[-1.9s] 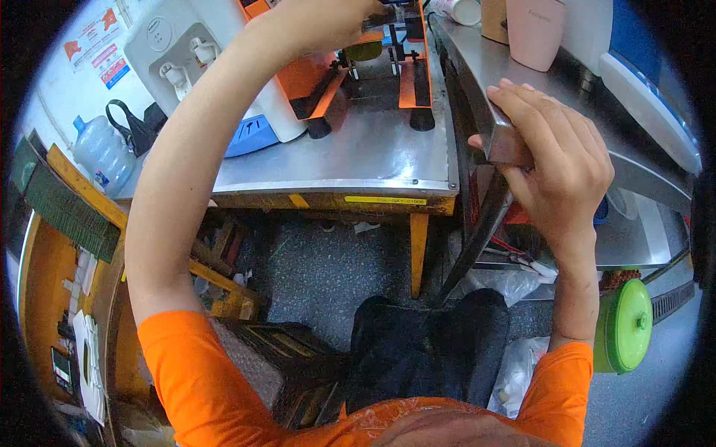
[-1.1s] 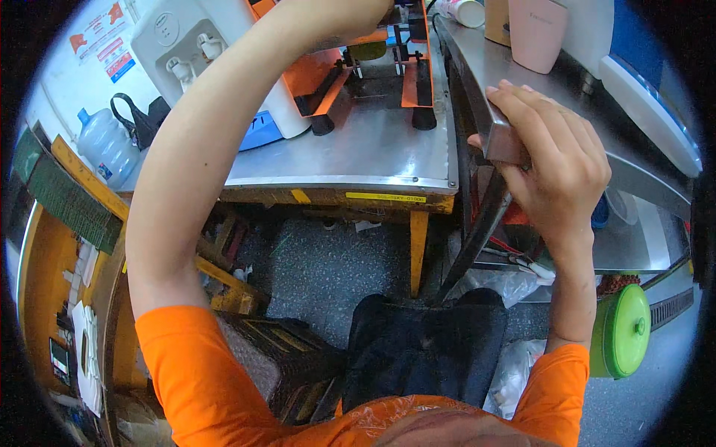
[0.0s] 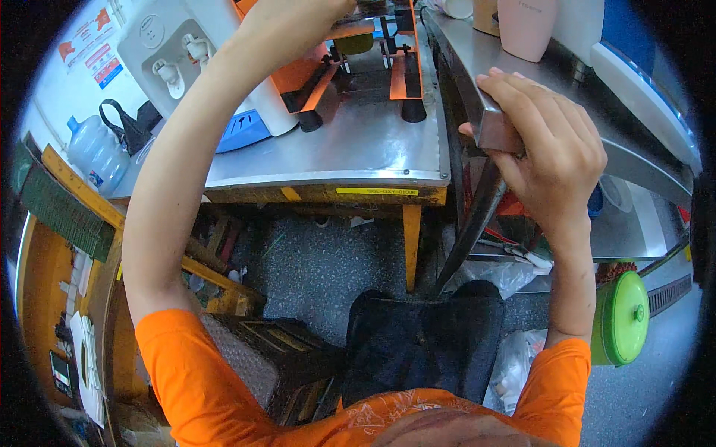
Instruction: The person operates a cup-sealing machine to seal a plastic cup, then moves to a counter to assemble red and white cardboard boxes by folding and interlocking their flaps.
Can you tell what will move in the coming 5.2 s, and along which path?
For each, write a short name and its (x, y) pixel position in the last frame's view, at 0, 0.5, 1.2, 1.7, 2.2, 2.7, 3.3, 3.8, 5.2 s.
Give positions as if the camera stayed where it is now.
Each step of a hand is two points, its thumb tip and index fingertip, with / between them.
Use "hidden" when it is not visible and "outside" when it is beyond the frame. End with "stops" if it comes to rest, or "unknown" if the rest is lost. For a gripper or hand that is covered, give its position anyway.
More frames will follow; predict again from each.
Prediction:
metal sliding cup tray of the sealer: (358, 20) (358, 20) (357, 17) (353, 19) (352, 22) (330, 42) (320, 53) stops
left hand: (334, 23)/(333, 17) (361, 26)/(347, 31) (325, 33)/(316, 25) (306, 42)/(324, 13) (305, 52)/(321, 34) (268, 93)/(282, 62) (276, 132)/(257, 140) (135, 225)/(178, 223) (290, 22)/(291, 14)
right hand: (485, 125)/(490, 81) (504, 123)/(490, 84) (501, 124)/(493, 85) (495, 125)/(492, 86) (493, 124)/(493, 84) (493, 127)/(493, 83) (384, 79)/(402, 44) (423, 26)/(411, 10) outside

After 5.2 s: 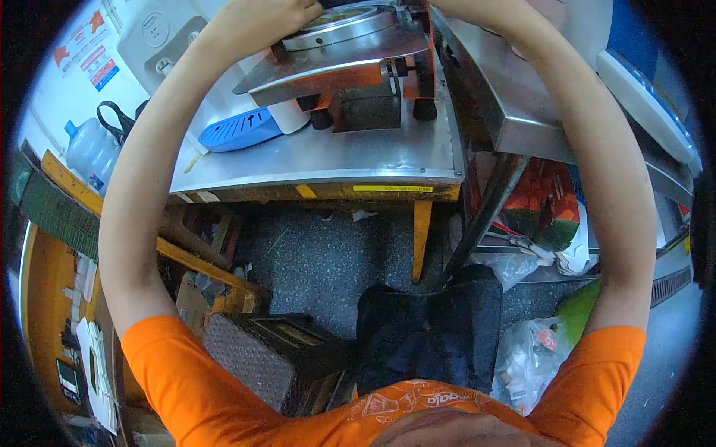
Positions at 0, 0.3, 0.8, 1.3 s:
left hand: (299, 20)/(298, 12) (287, 21)/(297, 8) (290, 21)/(313, 10) (291, 16)/(312, 8)
right hand: outside outside outside (424, 0)/outside

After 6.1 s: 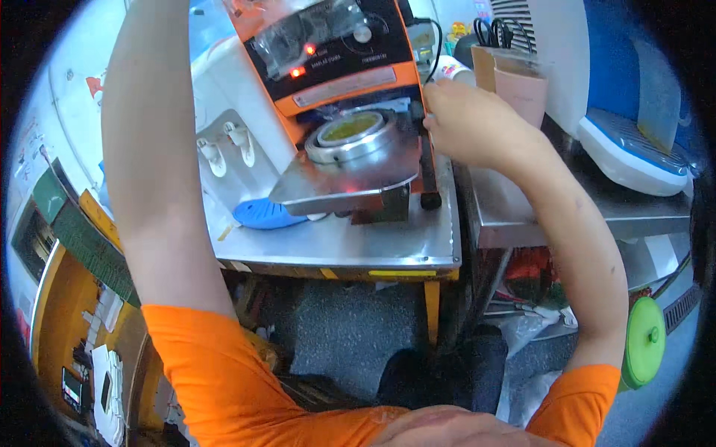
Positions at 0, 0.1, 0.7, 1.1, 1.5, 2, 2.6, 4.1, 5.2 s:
clear plastic film roll with orange end handles: (293, 17) (295, 30) (306, 12) (311, 3) outside outside outside outside outside
right hand: (438, 123)/(440, 114) (438, 126)/(443, 119) (435, 109)/(441, 105) (439, 111)/(446, 108) (433, 118)/(437, 95) outside outside outside outside

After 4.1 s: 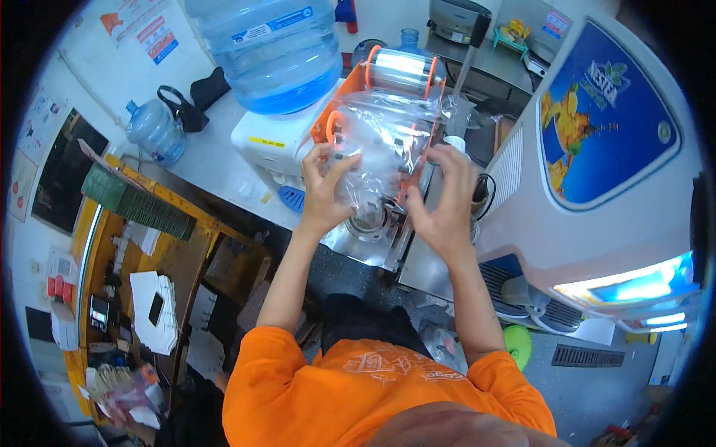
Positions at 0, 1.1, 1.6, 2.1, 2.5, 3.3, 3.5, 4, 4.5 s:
clear plastic film roll with orange end handles: (380, 140) (398, 141) (390, 152) (358, 167) (357, 162) (348, 144) (351, 144) (394, 157) (386, 138)
left hand: (361, 195)/(355, 154) (352, 176)/(344, 137) (356, 188)/(340, 155) (342, 202)/(319, 170) (327, 201)/(286, 170) (330, 202)/(301, 172) (325, 200)/(299, 173) (347, 190)/(331, 160) (356, 187)/(336, 151)
right hand: (416, 185)/(432, 148) (424, 192)/(440, 152) (412, 191)/(425, 142) (441, 183)/(461, 156) (384, 210)/(407, 188) (385, 196)/(400, 167) (391, 194)/(404, 166) (406, 208)/(426, 190) (424, 177)/(475, 137)

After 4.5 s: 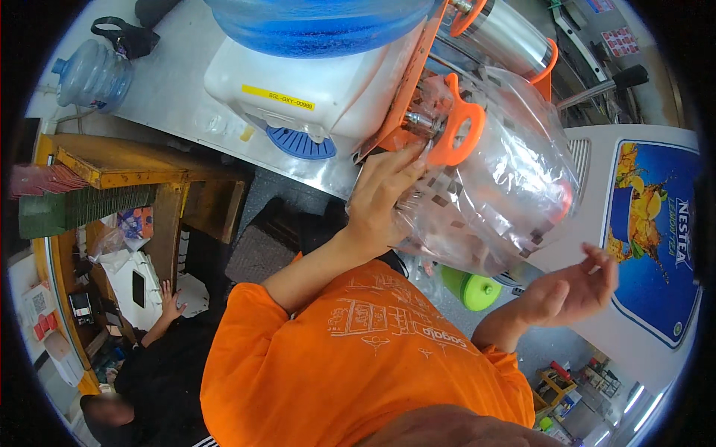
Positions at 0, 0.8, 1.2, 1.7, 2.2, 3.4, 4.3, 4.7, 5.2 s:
clear plastic film roll with orange end handles: (498, 162) (482, 157) (514, 156) (553, 158) (522, 167) (517, 166) (517, 156) (516, 155) (510, 168)
left hand: (431, 200)/(426, 160) (484, 253)/(497, 191) (496, 203)/(517, 160) (440, 216)/(413, 188) (473, 251)/(466, 235) (466, 229)/(439, 186) (481, 270)/(472, 231) (482, 309)/(478, 289) (483, 336)/(476, 299)
right hand: (547, 274)/(598, 249) (485, 209)/(506, 106) (564, 151)/(556, 81) (573, 145)/(561, 90) (571, 164)/(572, 117) (570, 174)/(576, 134) (580, 187)/(586, 149) (585, 204)/(592, 162) (584, 236)/(595, 190)

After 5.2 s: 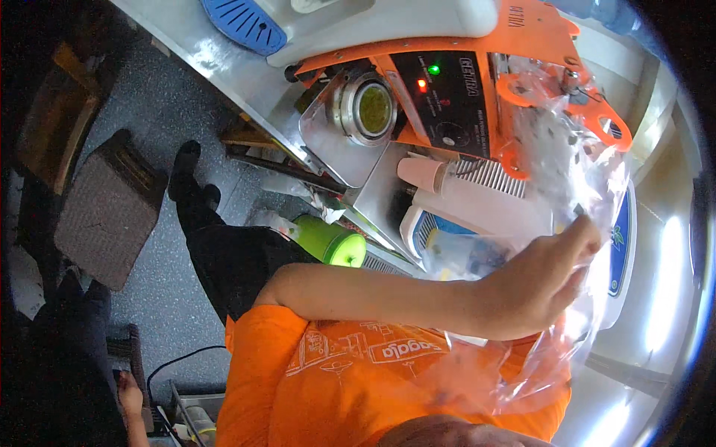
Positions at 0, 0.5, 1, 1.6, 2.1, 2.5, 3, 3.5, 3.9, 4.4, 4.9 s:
clear plastic film roll with orange end handles: (556, 134) (544, 97) (520, 104) (525, 92) (545, 121) (536, 140) (535, 113) (544, 117) (536, 106) (547, 103) (553, 108)
left hand: (581, 279)/(593, 243) (633, 181)/(639, 149) (556, 84)/(531, 61) (559, 67)/(536, 33) (531, 119)/(535, 74) (608, 142)/(627, 117) (535, 150)/(525, 110) (545, 150)/(514, 83) (551, 149)/(519, 98) (535, 148)/(522, 109) (523, 164)/(506, 128)
right hand: (588, 202)/(578, 172) (564, 153)/(561, 118) (572, 115)/(576, 94) (542, 144)/(545, 88) (567, 141)/(592, 94) (542, 143)/(542, 91) (554, 132)/(533, 67) (546, 131)/(552, 61) (565, 122)/(533, 69) (540, 122)/(561, 76) (587, 112)/(551, 76)

